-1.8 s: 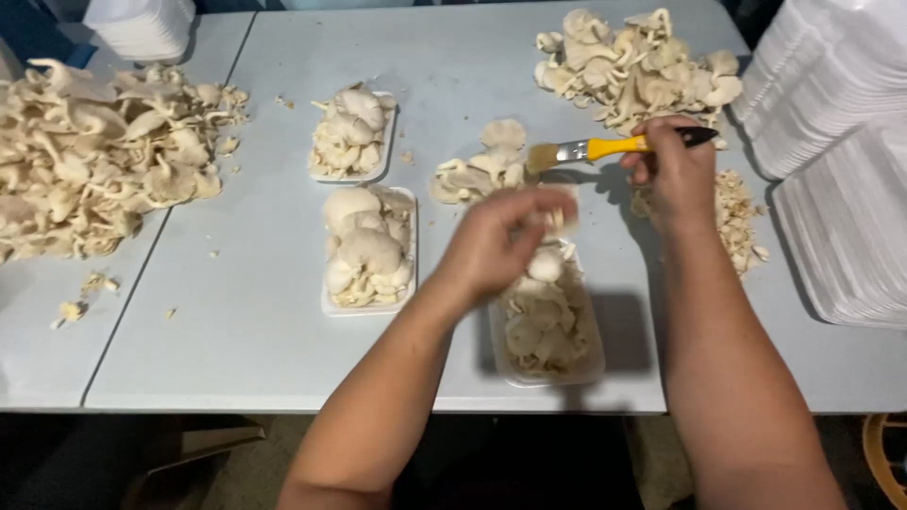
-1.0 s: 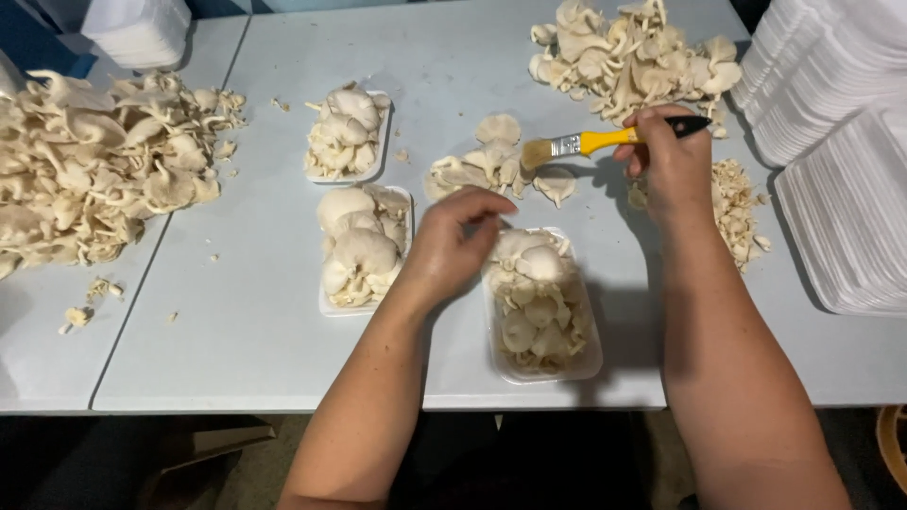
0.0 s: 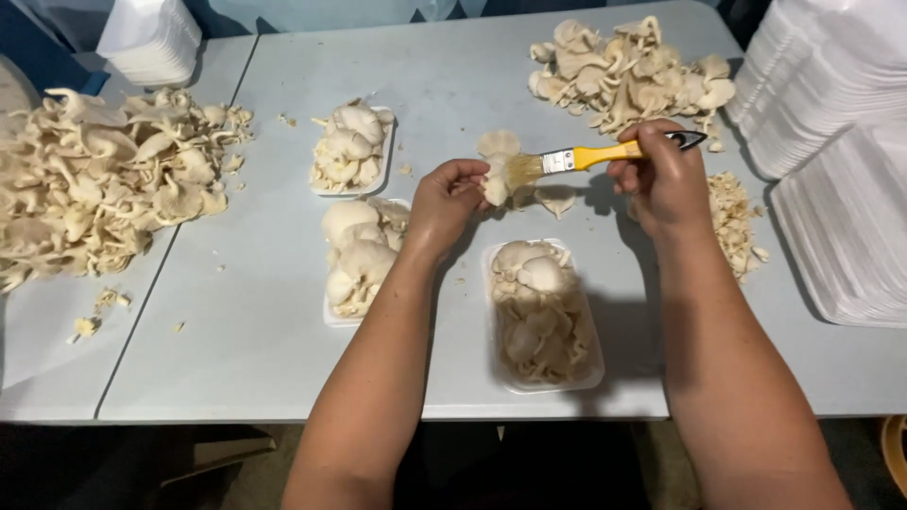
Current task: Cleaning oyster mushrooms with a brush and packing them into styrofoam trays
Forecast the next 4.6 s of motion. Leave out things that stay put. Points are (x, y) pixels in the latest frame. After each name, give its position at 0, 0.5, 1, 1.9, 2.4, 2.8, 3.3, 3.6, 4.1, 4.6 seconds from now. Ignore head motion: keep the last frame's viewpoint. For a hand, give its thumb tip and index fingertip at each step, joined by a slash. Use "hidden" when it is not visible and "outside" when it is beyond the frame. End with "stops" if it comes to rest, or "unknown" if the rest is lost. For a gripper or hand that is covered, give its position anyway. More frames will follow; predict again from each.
yellow and black paintbrush: (599, 154) (604, 155) (610, 152) (642, 139) (610, 147) (589, 168) (614, 147) stops
small oyster mushroom: (486, 175) (486, 175) (486, 175) (490, 181) (493, 184) (492, 176) (506, 176) hidden hidden hidden
left hand: (480, 193)/(487, 170) (493, 191)/(498, 179) (565, 311)/(577, 316) (517, 192)/(514, 184) (479, 178)/(479, 179) (496, 195)/(485, 172) (500, 198)/(498, 170) (575, 302)/(585, 287) (591, 347)/(590, 336) (587, 338)/(586, 329)
right hand: (643, 129)/(627, 137) (649, 131)/(634, 137) (649, 128)/(635, 136) (674, 119)/(664, 127) (661, 122)/(639, 129) (632, 139)/(615, 147) (667, 124)/(644, 131) (668, 126)/(649, 130) (668, 127)/(647, 132) (648, 128)/(635, 137)

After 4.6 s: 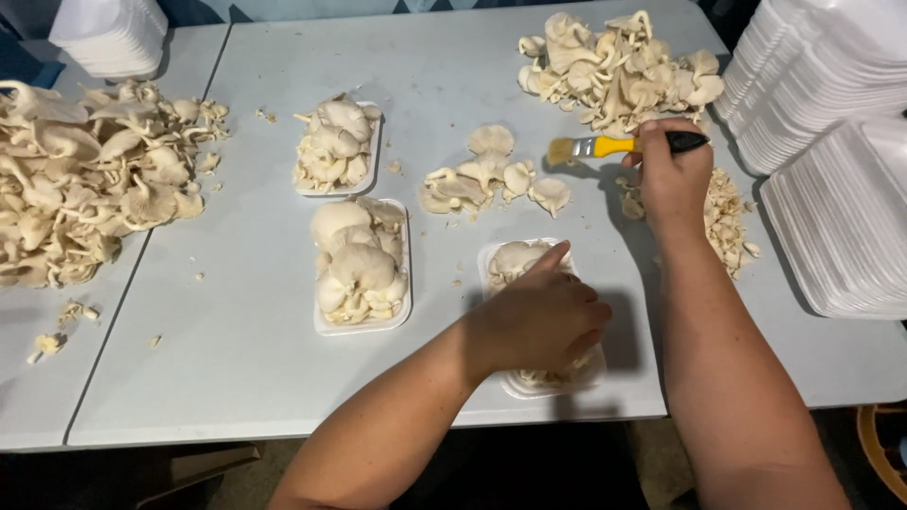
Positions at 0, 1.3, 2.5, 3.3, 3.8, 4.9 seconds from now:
yellow and black paintbrush: (618, 144) (563, 172) (574, 171) (584, 155) (591, 152) (608, 151)
small oyster mushroom: (517, 177) (493, 198) (488, 183) (498, 178) (499, 183) hidden
left hand: (593, 339)/(590, 329) (486, 209)/(489, 185) (481, 192)/(476, 173) (495, 190)/(494, 176) (495, 196)/(496, 182) (565, 337)/(552, 338)
right hand: (648, 123)/(634, 132) (588, 152)/(578, 159) (595, 150)/(590, 155) (617, 132)/(606, 142) (635, 129)/(617, 136) (641, 130)/(634, 138)

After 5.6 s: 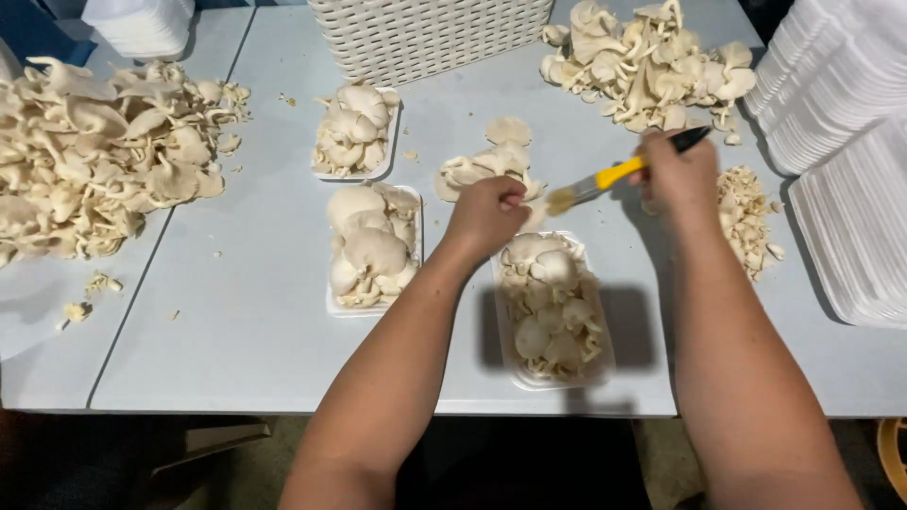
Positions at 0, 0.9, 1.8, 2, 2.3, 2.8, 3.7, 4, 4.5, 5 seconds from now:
yellow and black paintbrush: (621, 171) (597, 159) (632, 145) (633, 143) (609, 163) (596, 161) (616, 139) (624, 133) (619, 139) (634, 136)
small oyster mushroom: (530, 193) (505, 181) hidden hidden hidden hidden hidden hidden hidden hidden
round-capped oyster mushroom: hidden hidden (527, 183) (527, 183) (525, 185) (511, 180) (498, 160) (511, 154) (505, 153) (543, 243)
left hand: (523, 214)/(525, 195) (506, 185)/(511, 163) (563, 291)/(589, 315) (589, 298)/(606, 309) (508, 189)/(515, 174) (513, 197)/(508, 158) (492, 178)/(490, 147) (504, 175)/(500, 149) (496, 158)/(500, 155) (566, 345)/(569, 330)
right hand: (646, 145)/(637, 157) (634, 126)/(620, 142) (671, 114)/(663, 128) (669, 112)/(657, 128) (632, 133)/(623, 146) (633, 129)/(617, 144) (665, 112)/(644, 125) (675, 108)/(656, 121) (661, 116)/(653, 125) (679, 108)/(668, 122)

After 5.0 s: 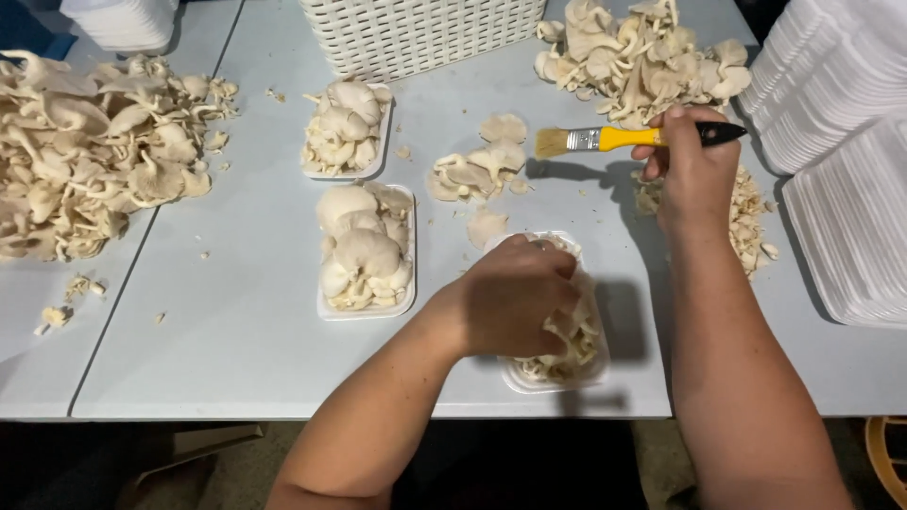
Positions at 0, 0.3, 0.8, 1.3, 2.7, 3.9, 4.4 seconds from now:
yellow and black paintbrush: (628, 137) (632, 136) (616, 144) (590, 154) (607, 147) (575, 162) (601, 142)
round-capped oyster mushroom: (536, 245) (560, 304) stops
fan-shaped oyster mushroom: (488, 227) (488, 227) (495, 200) (502, 178) (510, 155) (489, 166) (494, 165)
left hand: (560, 350)/(563, 334) (488, 193)/(506, 185) (492, 216)/(492, 230) (480, 158)/(494, 146) (486, 159)/(485, 156) (465, 145)/(466, 160) (472, 145)/(471, 159)
right hand: (674, 110)/(663, 124) (680, 107)/(668, 120) (656, 114)/(643, 131) (639, 124)/(620, 138) (652, 116)/(637, 131) (612, 144)/(606, 147) (637, 127)/(631, 139)

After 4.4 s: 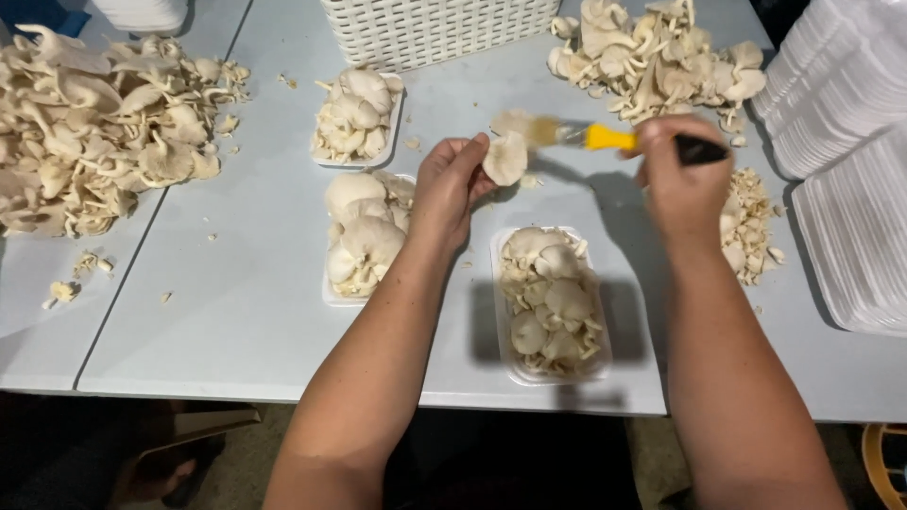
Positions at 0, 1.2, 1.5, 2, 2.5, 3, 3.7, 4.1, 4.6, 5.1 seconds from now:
yellow and black paintbrush: (614, 139) (651, 126) (602, 142) (616, 139) (637, 131) (661, 116) (633, 138) (638, 135) (601, 147) (587, 159)
fan-shaped oyster mushroom: (505, 159) (553, 272) stops
broad round oyster mushroom: (510, 122) (510, 122) (510, 122) (510, 122) (528, 98) (544, 78) (514, 152) (512, 159) (507, 173) (505, 160)
left hand: (484, 137)/(483, 151) (517, 196)/(544, 174) (464, 162)/(474, 139) (497, 201)/(494, 187) (517, 127)/(518, 131) (530, 93)/(532, 81) (505, 177)/(511, 172) (482, 177)/(497, 164) (484, 181)/(488, 164) (481, 176)/(482, 159)
right hand: (651, 124)/(644, 137) (682, 109)/(675, 117) (624, 131)/(621, 135) (638, 125)/(634, 133) (655, 124)/(651, 125) (691, 110)/(681, 114) (689, 106)/(665, 124) (698, 103)/(664, 122) (659, 124)/(634, 136) (624, 136)/(615, 153)

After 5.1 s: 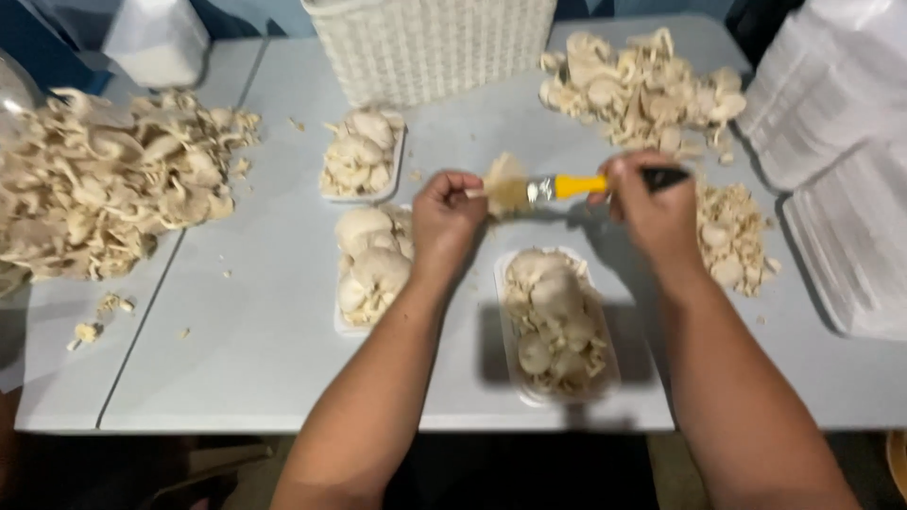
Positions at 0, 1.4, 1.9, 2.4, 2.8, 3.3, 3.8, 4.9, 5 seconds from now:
yellow and black paintbrush: (581, 184) (670, 145) (778, 108) (852, 99) (840, 97) (832, 98) (845, 95) (771, 101) (766, 101)
broad round oyster mushroom: (503, 188) (586, 318) (571, 322) stops
handful of oyster mushrooms: hidden (657, 112) (657, 112) (657, 112) (675, 99) (627, 137) (580, 152) (551, 187) (550, 189)
left hand: (481, 205)/(481, 189) (562, 333)/(559, 343) (565, 341)/(571, 345) (627, 149)/(640, 147) (645, 159)/(695, 142) (604, 166)/(631, 143) (568, 130)/(568, 135) (557, 177)/(567, 172) (550, 182)/(559, 181)
right hand: (614, 161)/(607, 178) (706, 125)/(691, 138) (819, 117)/(812, 115) (888, 122)/(881, 113) (883, 116)/(867, 111) (877, 121)/(865, 115) (893, 116)/(879, 109) (815, 112)/(795, 104) (809, 112)/(791, 103)

